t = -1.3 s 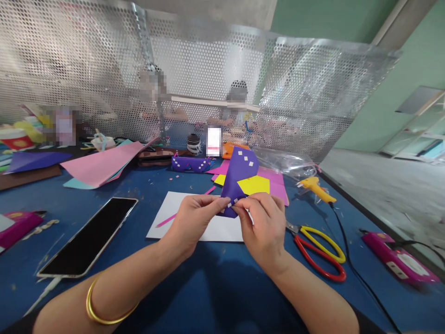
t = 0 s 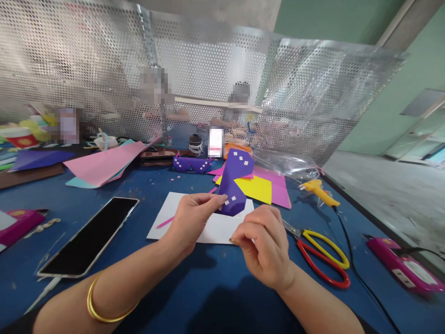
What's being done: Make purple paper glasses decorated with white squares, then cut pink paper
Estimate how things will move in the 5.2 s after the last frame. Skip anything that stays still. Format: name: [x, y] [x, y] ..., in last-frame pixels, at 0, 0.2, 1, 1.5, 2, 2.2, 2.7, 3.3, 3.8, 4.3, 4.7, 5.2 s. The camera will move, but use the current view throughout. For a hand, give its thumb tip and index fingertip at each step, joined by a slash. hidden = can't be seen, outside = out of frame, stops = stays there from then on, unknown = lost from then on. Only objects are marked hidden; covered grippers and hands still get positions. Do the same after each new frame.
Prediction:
purple paper glasses with white squares: [233, 181] [231, 179] [239, 181] [233, 180] [233, 178] [234, 179] [234, 178] [240, 185] [237, 188] [242, 186] [249, 182] [247, 180]
left hand: [232, 195]/[228, 206] [230, 192]/[229, 201] [235, 198]/[232, 211] [231, 195]/[228, 208] [229, 192]/[227, 203] [229, 192]/[227, 202] [228, 193]/[226, 204] [236, 199]/[233, 211] [238, 204]/[236, 207] [237, 201]/[230, 212] [234, 197]/[231, 204] [231, 193]/[227, 198]
right hand: [242, 230]/[237, 239] [246, 250]/[237, 259] [243, 208]/[241, 209] [247, 212]/[243, 218] [261, 189]/[264, 195] [254, 191]/[257, 195] [267, 184]/[268, 196] [244, 200]/[245, 194] [240, 206]/[241, 199] [245, 203]/[247, 196] [251, 198]/[253, 192] [250, 197]/[252, 192]

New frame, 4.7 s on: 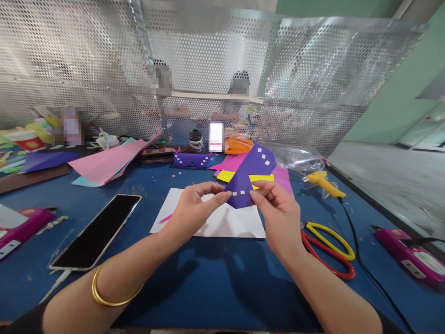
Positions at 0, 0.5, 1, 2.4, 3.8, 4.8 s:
purple paper glasses with white squares: [248, 175] [246, 173] [247, 179] [243, 187] [241, 190] [238, 199]
left hand: [232, 191]/[229, 198] [229, 187]/[226, 192] [226, 189]/[220, 199] [218, 184]/[216, 185] [216, 182]/[218, 182] [212, 191]/[214, 196]
right hand: [250, 191]/[253, 185] [249, 191]/[251, 185] [269, 175]/[267, 173] [258, 184]/[255, 191] [250, 191]/[251, 197] [262, 184]/[257, 180]

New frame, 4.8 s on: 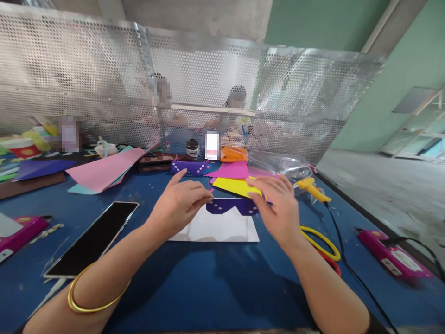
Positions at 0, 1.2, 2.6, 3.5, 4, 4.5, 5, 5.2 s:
purple paper glasses with white squares: [233, 204] [231, 198] [190, 169] stops
left hand: [209, 197]/[211, 202] [206, 195]/[207, 200] [176, 168]/[177, 161] [186, 178]/[187, 165] [183, 166]/[185, 160] [189, 170]/[191, 163] stops
right hand: [254, 190]/[250, 186] [254, 188]/[248, 183] [226, 213]/[224, 218] [225, 215]/[223, 220] [224, 217]/[223, 220] [224, 220]/[223, 221] stops

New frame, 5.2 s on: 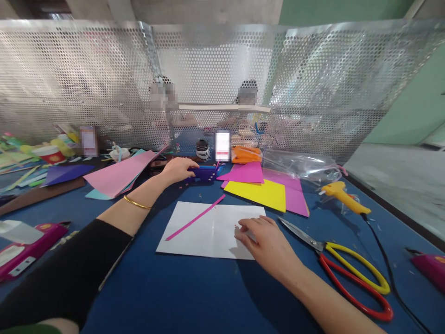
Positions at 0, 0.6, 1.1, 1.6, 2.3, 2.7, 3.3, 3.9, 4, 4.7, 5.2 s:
thin pink paper strip: [196, 218] [196, 218] [196, 218] [196, 218] [209, 209] [210, 216] [211, 216] [213, 219] [207, 210] [197, 185] [197, 185]
white paper sheet: [213, 230] [213, 230] [213, 230] [213, 230] [213, 230] [213, 230] [213, 230] [213, 230] [213, 230] [216, 233] [233, 223]
right hand: [240, 234]/[237, 232] [240, 235]/[236, 231] [241, 234]/[237, 231] [239, 234]/[238, 232] [248, 222]/[245, 219] [243, 224]/[244, 216] [260, 216]/[255, 210] [255, 226]/[252, 222] [253, 226]/[251, 222] [260, 218]/[253, 218] [256, 223]/[251, 219]

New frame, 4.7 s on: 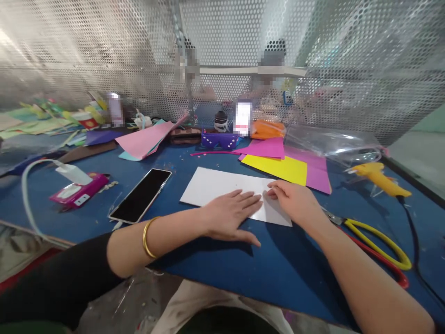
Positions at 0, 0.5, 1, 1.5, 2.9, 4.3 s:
white paper sheet: [233, 190] [251, 184] [261, 181] [261, 185] [244, 204] [244, 204]
magenta paper sheet with V-shaped notch: [264, 148] [264, 148] [264, 148] [264, 148] [264, 148] [280, 123]
left hand: [263, 246]/[263, 203] [230, 182]/[230, 165] [212, 165]/[213, 155] [206, 160]/[206, 150] [225, 215]/[221, 193] [213, 150]/[212, 147]
right hand: [275, 188]/[266, 188] [270, 191]/[265, 188] [261, 196]/[263, 188] [262, 196]/[264, 187] [261, 192]/[262, 184] [356, 88]/[350, 83]

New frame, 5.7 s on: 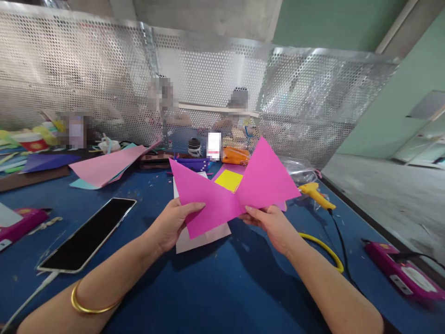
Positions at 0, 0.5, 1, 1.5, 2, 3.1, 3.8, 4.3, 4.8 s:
magenta paper sheet with V-shaped notch: [234, 204] [234, 203] [232, 203] [223, 199] [217, 201] [214, 203] [213, 203] [211, 207] [206, 207]
left hand: [208, 202]/[208, 199] [207, 201]/[207, 197] [207, 200]/[206, 196] [195, 192]/[194, 186] [186, 184]/[183, 175] [200, 194]/[199, 194] [201, 195]/[199, 194] [203, 199]/[199, 201] [200, 199]/[197, 203]
right hand: [244, 206]/[241, 205] [246, 205]/[245, 206] [250, 203]/[250, 203] [263, 193]/[265, 193] [262, 195]/[260, 194] [245, 208]/[243, 204] [244, 207]/[242, 202] [258, 195]/[258, 195] [271, 192]/[272, 192]

